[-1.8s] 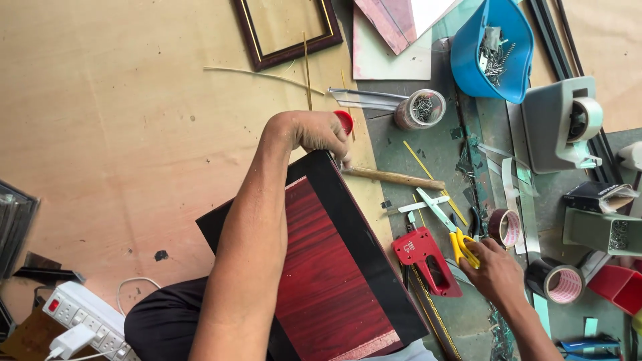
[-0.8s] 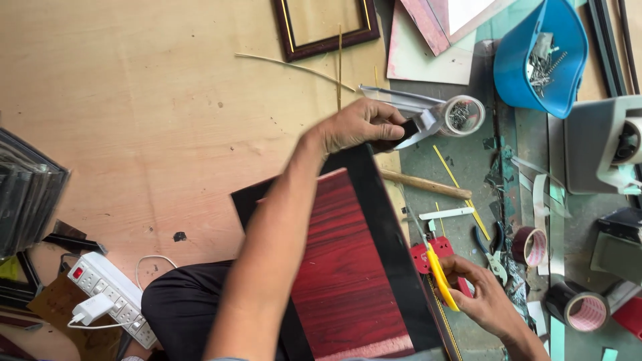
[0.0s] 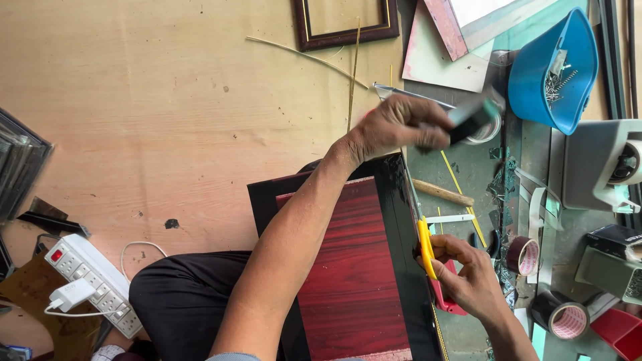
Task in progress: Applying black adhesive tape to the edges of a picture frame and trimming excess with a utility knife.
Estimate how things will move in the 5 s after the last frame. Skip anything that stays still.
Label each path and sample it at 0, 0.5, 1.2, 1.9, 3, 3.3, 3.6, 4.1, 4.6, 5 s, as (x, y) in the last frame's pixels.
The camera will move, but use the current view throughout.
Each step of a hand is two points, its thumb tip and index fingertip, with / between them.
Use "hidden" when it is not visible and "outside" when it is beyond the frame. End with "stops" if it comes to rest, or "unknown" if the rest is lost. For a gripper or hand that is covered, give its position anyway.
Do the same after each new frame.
picture frame with red wood-grain backing: (346, 273) (346, 273) (331, 281) (256, 347) (320, 281) (320, 280) (321, 277) (323, 276) (317, 274) (326, 275)
yellow-handled scissors: (421, 221) (442, 215) stops
black adhesive tape roll: (469, 118) (433, 71) (363, 82) (330, 272) (445, 154) (437, 153) (440, 149) (416, 156) hidden hidden
left hand: (441, 143)/(451, 132) (426, 102)/(428, 89) (366, 117)/(365, 104) (297, 341)/(272, 289) (223, 204)/(225, 212) (222, 201)/(225, 210) (223, 200)/(226, 209) (222, 200)/(224, 209) (220, 200)/(221, 207) (213, 198)/(220, 204)
right hand: (427, 262)/(424, 247) (431, 234)/(439, 203) (385, 217)/(388, 198) (330, 317)/(343, 304) (435, 153)/(452, 158) (427, 153)/(446, 152) (427, 150)/(451, 152) (401, 158)/(408, 153) (309, 227)/(345, 166) (222, 264)/(233, 199)

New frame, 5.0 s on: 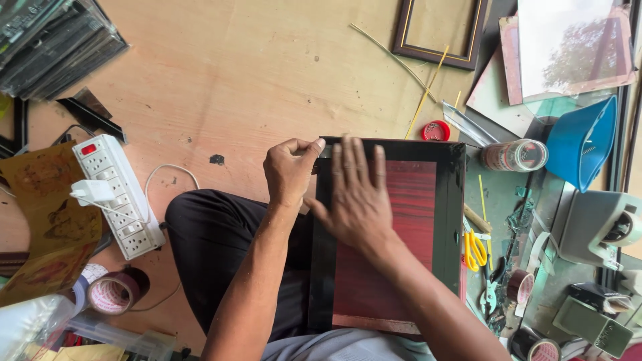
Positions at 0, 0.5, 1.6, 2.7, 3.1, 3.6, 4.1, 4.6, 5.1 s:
picture frame with red wood-grain backing: (386, 244) (386, 248) (383, 242) (391, 251) (389, 251) (389, 251) (390, 241) (393, 252) (396, 209)
yellow-handled scissors: (471, 236) (471, 236) (471, 236) (487, 255) (468, 232) (465, 225) hidden hidden hidden
black adhesive tape roll: hidden hidden (473, 163) (516, 148) (520, 152) (510, 111) (480, 72) (473, 79) (443, 199)
left hand: (321, 139)/(318, 149) (307, 136)/(326, 139) (319, 139)/(326, 140) (498, 151)/(505, 148) (501, 151)/(509, 147) (500, 119)/(505, 116) (474, 85)/(475, 80) (467, 104)/(462, 101) (430, 206)/(436, 203)
right hand: (311, 200)/(343, 144) (300, 209)/(301, 176) (483, 266)/(496, 241) (488, 281)/(483, 272) (473, 263)/(472, 254) (464, 248)/(462, 247) (460, 181)/(467, 157) (472, 184)/(467, 170) (528, 283)/(511, 288)

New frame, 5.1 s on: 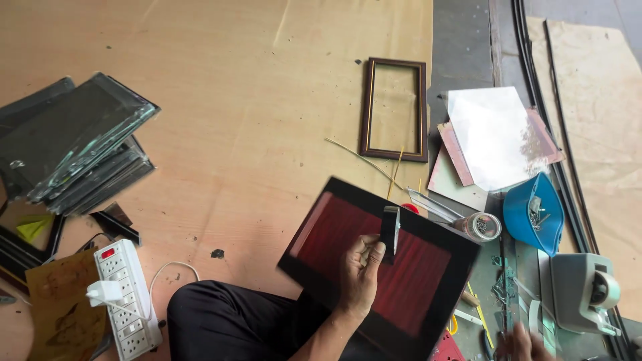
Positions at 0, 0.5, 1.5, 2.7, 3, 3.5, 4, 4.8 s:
picture frame with red wood-grain backing: (379, 266) (372, 270) (363, 304) (368, 293) (368, 294) (369, 292) (370, 294) (372, 296)
black adhesive tape roll: (390, 234) (383, 239) (398, 293) (450, 200) (464, 200) (452, 202) (453, 204) (445, 204)
left hand: (380, 240)/(386, 238) (373, 249)/(381, 247) (394, 312)/(392, 302) (291, 216)/(291, 222) (298, 215)/(297, 223) stops
right hand: (517, 320)/(505, 330) (408, 237)/(412, 221) (396, 320)/(405, 285) (444, 194)/(455, 206) (451, 197)/(466, 209) (445, 195)/(457, 205) (444, 200)/(459, 209) (440, 199)/(448, 209)

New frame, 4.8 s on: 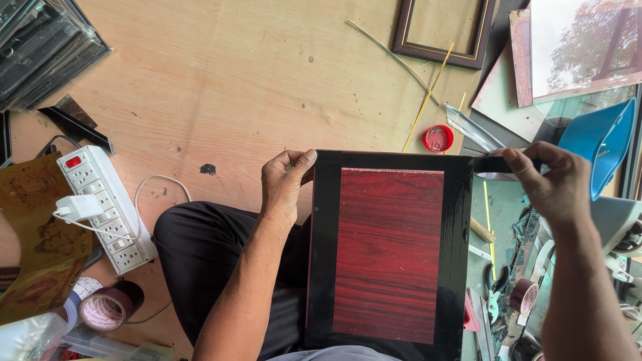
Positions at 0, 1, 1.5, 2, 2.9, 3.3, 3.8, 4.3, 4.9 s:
yellow-handled scissors: hidden (467, 246) (467, 246) (476, 238) (485, 229) (481, 268) (472, 243) (490, 248) (502, 256)
black adhesive tape roll: (514, 164) (474, 170) hidden hidden (479, 162) (529, 168) (542, 174) (518, 103) (490, 82)
left hand: (314, 152)/(312, 163) (298, 150)/(321, 147) (333, 162)/(329, 155) (322, 157)/(325, 156) (493, 155)/(464, 155) (508, 178)/(513, 174) (517, 179)/(528, 171) (508, 122)/(513, 110) (485, 100)/(487, 90)
right hand: (506, 155)/(510, 167) (298, 128)/(316, 101) (458, 115)/(465, 98) (467, 168)/(495, 140) (474, 255)/(482, 248) (478, 300)/(474, 291) (467, 280)/(464, 273) (482, 261)/(498, 241) (456, 197)/(460, 185)

